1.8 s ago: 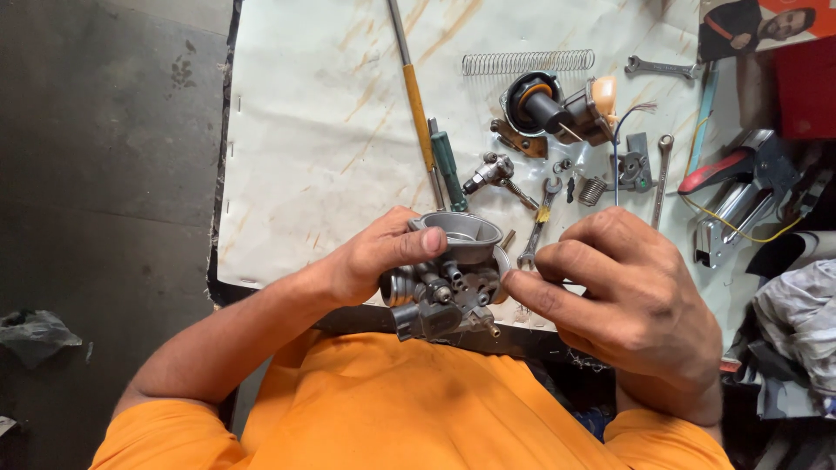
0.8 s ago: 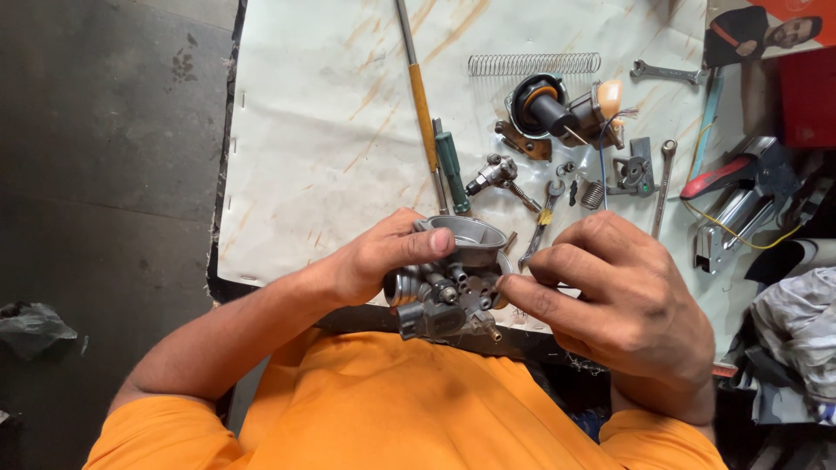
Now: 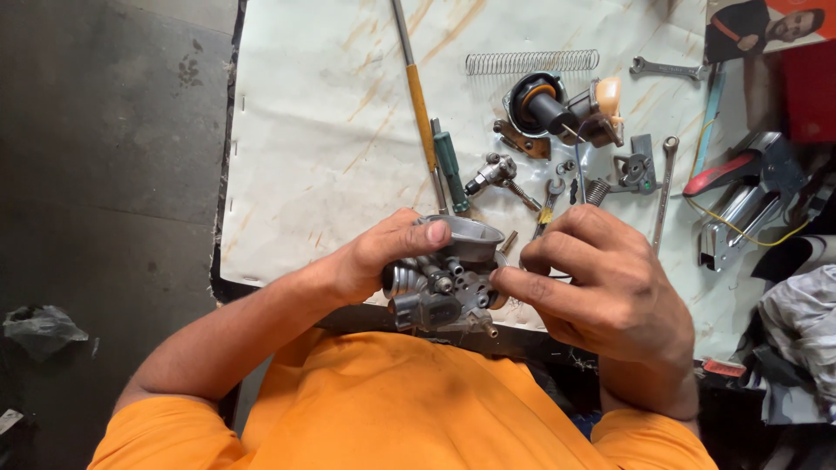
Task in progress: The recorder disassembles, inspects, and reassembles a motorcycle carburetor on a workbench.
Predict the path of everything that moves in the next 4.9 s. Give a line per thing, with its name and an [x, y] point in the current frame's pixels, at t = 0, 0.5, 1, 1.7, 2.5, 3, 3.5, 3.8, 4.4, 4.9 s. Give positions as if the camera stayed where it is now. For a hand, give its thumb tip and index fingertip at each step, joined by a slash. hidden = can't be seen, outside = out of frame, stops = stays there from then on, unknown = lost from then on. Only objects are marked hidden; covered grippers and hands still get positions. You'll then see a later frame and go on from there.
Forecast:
silver carburetor body: [447, 275] [450, 275] [451, 275] [463, 257] [445, 225] [455, 255] [445, 292] [440, 310] [445, 301] [439, 304]
thin blue wire with frayed ends: [581, 193] [580, 193] [580, 203] [578, 161] [495, 175] [506, 233] [596, 192] [584, 250] [577, 283] [569, 292]
left hand: [441, 226]/[483, 260] [441, 225]/[483, 260] [444, 229]/[483, 255] [433, 189]/[486, 258] [397, 184]/[471, 230] [406, 192]/[479, 262] [391, 263]/[458, 235] [374, 330]/[449, 232] [386, 324]/[438, 229] [363, 302]/[448, 237]
right hand: [524, 284]/[498, 270] [518, 283]/[503, 269] [503, 294]/[498, 279] [509, 261]/[494, 245] [492, 196]/[482, 188] [496, 245]/[498, 236] [581, 255]/[595, 241] [572, 287]/[595, 264] [544, 320]/[571, 304] [542, 344]/[572, 329]

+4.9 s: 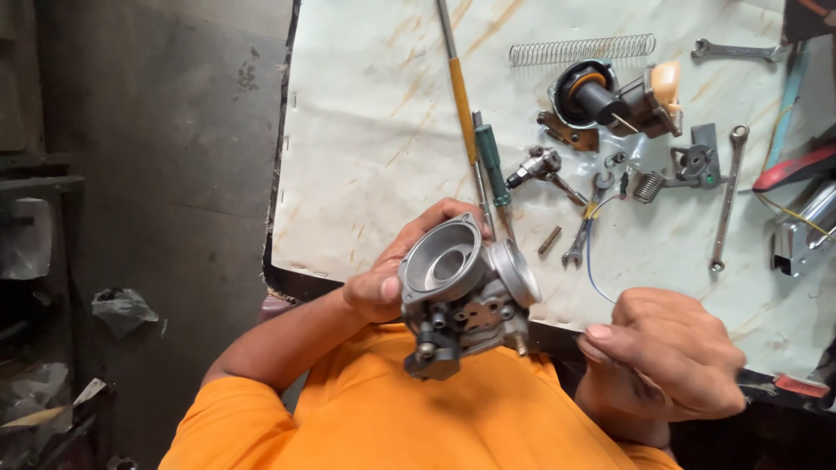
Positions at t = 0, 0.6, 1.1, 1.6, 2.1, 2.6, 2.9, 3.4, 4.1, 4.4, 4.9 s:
silver carburetor body: [464, 292] [480, 252] [480, 258] [491, 263] [493, 267] [516, 263] [506, 260] [482, 305] [470, 319] [469, 319] [480, 275]
thin blue wire with frayed ends: [593, 281] [603, 274] [588, 275] [589, 272] [557, 278] [567, 221] [573, 248] [599, 306] [583, 276] [577, 277] [592, 265]
left hand: [391, 287]/[473, 230] [485, 305]/[463, 220] [486, 307]/[464, 215] [492, 318]/[470, 245] [489, 311]/[469, 303] [507, 325]/[442, 204] [495, 329]/[493, 197] [430, 261]/[517, 258] [450, 244]/[489, 279] [449, 247]/[493, 277] [439, 217]/[518, 244]
right hand: [565, 331]/[596, 317] [652, 276]/[673, 270] [628, 253]/[634, 258] [624, 264]/[641, 255] [570, 306]/[560, 239] [561, 300]/[549, 255] [488, 301]/[557, 256] [646, 344]/[644, 319] [583, 311]/[611, 303] [578, 317]/[606, 301] [546, 313]/[576, 299]

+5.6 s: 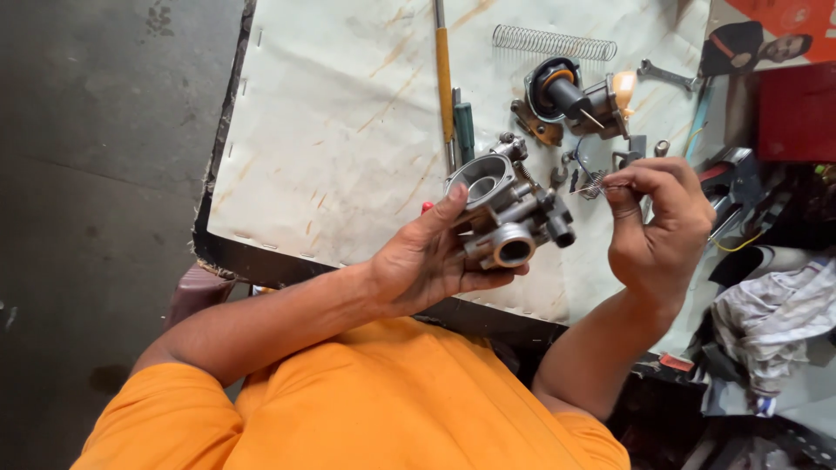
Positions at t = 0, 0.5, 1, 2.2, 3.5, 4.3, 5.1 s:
silver carburetor body: [504, 211] [487, 215] [467, 290] [458, 302] [473, 293] [521, 300] [521, 302]
thin blue wire with frayed ends: [588, 187] [611, 212] [635, 253] [619, 269] [596, 267] [559, 249] [572, 257]
left hand: [454, 183]/[516, 209] [437, 185]/[514, 216] [426, 234]/[480, 246] [438, 246]/[462, 271] [456, 251]/[490, 263] [502, 334]/[517, 222] [504, 336]/[529, 243]
right hand: [611, 176]/[616, 182] [625, 195]/[629, 201] [611, 292]/[644, 284] [559, 329]/[588, 321] [521, 315]/[528, 304] [538, 311]/[559, 301] [549, 303]/[561, 296]

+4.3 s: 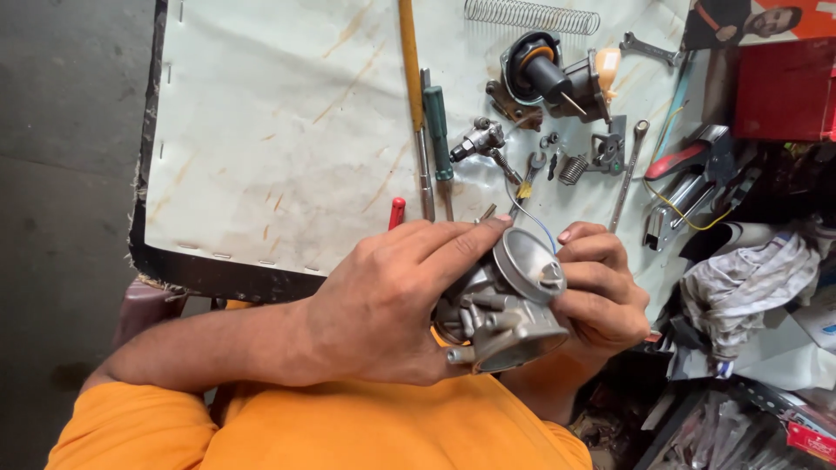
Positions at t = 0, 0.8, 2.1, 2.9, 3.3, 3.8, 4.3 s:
silver carburetor body: [507, 303] [508, 304] [514, 357] [467, 352] [454, 342] [433, 310] [459, 377]
thin blue wire with frayed ends: [547, 235] [561, 244] [566, 263] [600, 247] [590, 250] [635, 267] [643, 251]
left hand: [486, 339]/[500, 213] [488, 340]/[515, 238] [484, 339]/[531, 348] [438, 330]/[456, 313] [432, 317]/[452, 307] [402, 395]/[461, 222] [447, 469]/[489, 318]
right hand: [525, 305]/[548, 292] [537, 295]/[550, 288] [558, 338]/[565, 330] [553, 360]/[567, 343] [553, 356]/[562, 346] [663, 338]/[674, 325] [679, 286]/[684, 278]

